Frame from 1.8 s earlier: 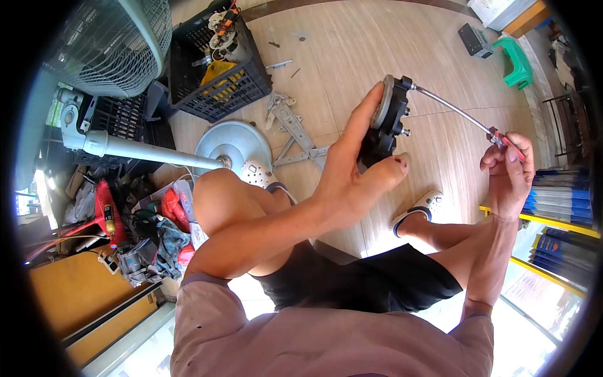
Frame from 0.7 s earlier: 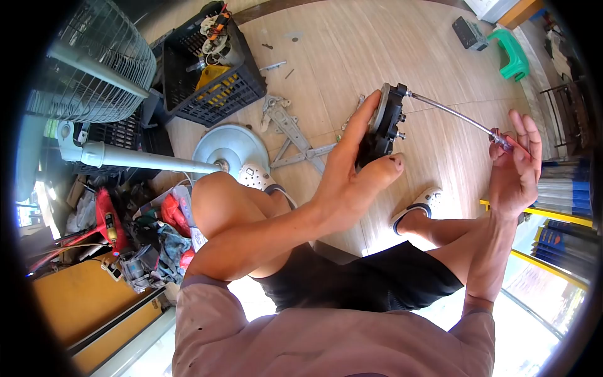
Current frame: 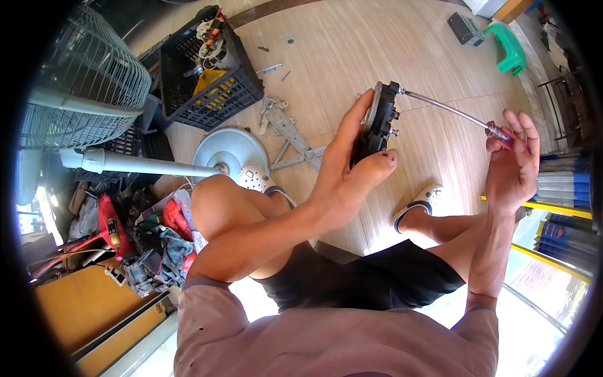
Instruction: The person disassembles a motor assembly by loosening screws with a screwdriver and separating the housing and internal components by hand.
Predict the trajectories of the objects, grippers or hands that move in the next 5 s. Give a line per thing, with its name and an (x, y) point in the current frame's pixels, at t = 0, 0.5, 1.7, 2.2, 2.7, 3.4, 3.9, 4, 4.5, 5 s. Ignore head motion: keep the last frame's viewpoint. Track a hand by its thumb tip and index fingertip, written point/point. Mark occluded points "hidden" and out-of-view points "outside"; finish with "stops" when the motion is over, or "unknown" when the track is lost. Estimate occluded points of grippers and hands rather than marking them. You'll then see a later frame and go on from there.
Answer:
black and gray gear motor assembly: (376, 123) (375, 123) (375, 123) (376, 122) (370, 115) (380, 117) (405, 142) stops
red-handled screwdriver: (471, 119) (471, 121) (473, 121) (474, 120) (477, 135) (482, 147) (445, 180) (443, 177) (446, 160) (449, 163)
left hand: (384, 160)/(370, 97) (384, 160)/(370, 98) (383, 160)/(369, 99) (381, 155)/(371, 97) (395, 145)/(356, 90) (409, 155)/(361, 90) (428, 205)/(382, 105) (429, 204)/(382, 103) (427, 196)/(381, 106) (427, 194)/(386, 111)
right hand: (538, 136)/(519, 109) (523, 140)/(515, 114) (530, 139)/(527, 110) (522, 148)/(525, 116) (528, 161)/(529, 128) (545, 138)/(533, 124) (430, 151)/(418, 155) (428, 147)/(413, 152) (418, 153)/(414, 148) (414, 161)/(419, 143)

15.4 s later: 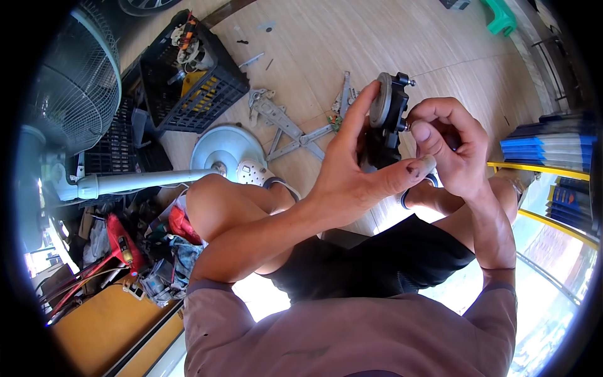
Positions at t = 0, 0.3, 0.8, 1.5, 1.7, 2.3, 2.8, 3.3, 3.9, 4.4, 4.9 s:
black and gray gear motor assembly: (386, 123) (388, 124) (387, 123) (386, 121) (387, 122) (388, 123) (388, 121) (399, 132) (308, 125) (237, 127) (307, 112)
right hand: (417, 129)/(414, 122) (413, 132)/(409, 131) (410, 137)/(412, 125) (408, 136)/(408, 122) (410, 135)/(408, 123) (411, 133)/(410, 121) (409, 138)/(409, 124) (419, 124)/(413, 128) (314, 102)/(337, 102) (199, 106)/(240, 98) (320, 77)/(338, 78)

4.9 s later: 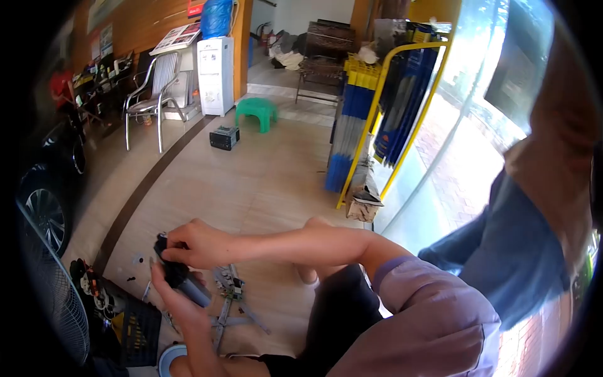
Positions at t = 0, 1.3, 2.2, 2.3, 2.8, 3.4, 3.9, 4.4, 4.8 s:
black and gray gear motor assembly: (176, 272) (207, 268) (208, 273) stops
left hand: (150, 265)/(173, 257) (181, 263)/(207, 254) (182, 269)/(205, 260) stops
right hand: (169, 256)/(176, 253) (211, 260)/(207, 255) (210, 265)/(207, 260) (211, 265)/(206, 258) (213, 268)/(209, 262) (211, 269)/(205, 262) (211, 267)/(207, 262) stops

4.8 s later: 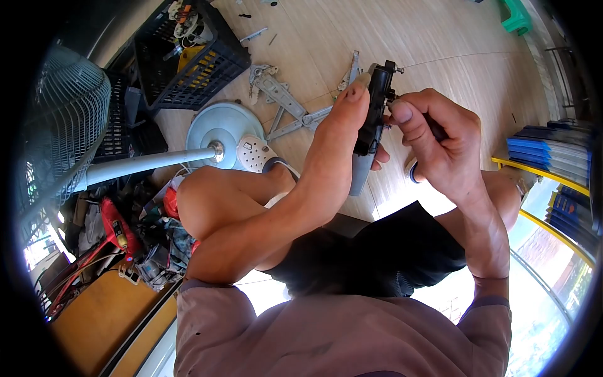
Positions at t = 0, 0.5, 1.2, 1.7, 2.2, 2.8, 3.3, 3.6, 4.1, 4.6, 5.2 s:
black and gray gear motor assembly: (373, 122) (371, 122) (363, 115) (369, 118) (370, 120) (368, 118) (360, 120) (347, 124) (327, 130) (310, 135) (384, 109)
red-handled screwdriver: (436, 129) (437, 129) (437, 138) (433, 138) (433, 139) (433, 142) (430, 142) (432, 148) (435, 156) (437, 162) hidden
left hand: (345, 83)/(385, 92) (343, 83)/(386, 97) (324, 76)/(382, 93) (333, 79)/(389, 98) (335, 81)/(389, 102) (333, 78)/(389, 101) (324, 83)/(381, 105) (323, 87)/(377, 106) (325, 86)/(376, 105) (285, 102)/(306, 92) (355, 106)/(367, 97)
right hand: (394, 117)/(396, 108) (398, 112)/(399, 105) (401, 130)/(399, 116) (398, 128)/(401, 116) (401, 128)/(402, 117) (399, 128)/(402, 119) (395, 130)/(395, 118) (392, 131)/(393, 120) (390, 131)/(391, 117) (356, 167)/(370, 148) (418, 155)/(423, 147)

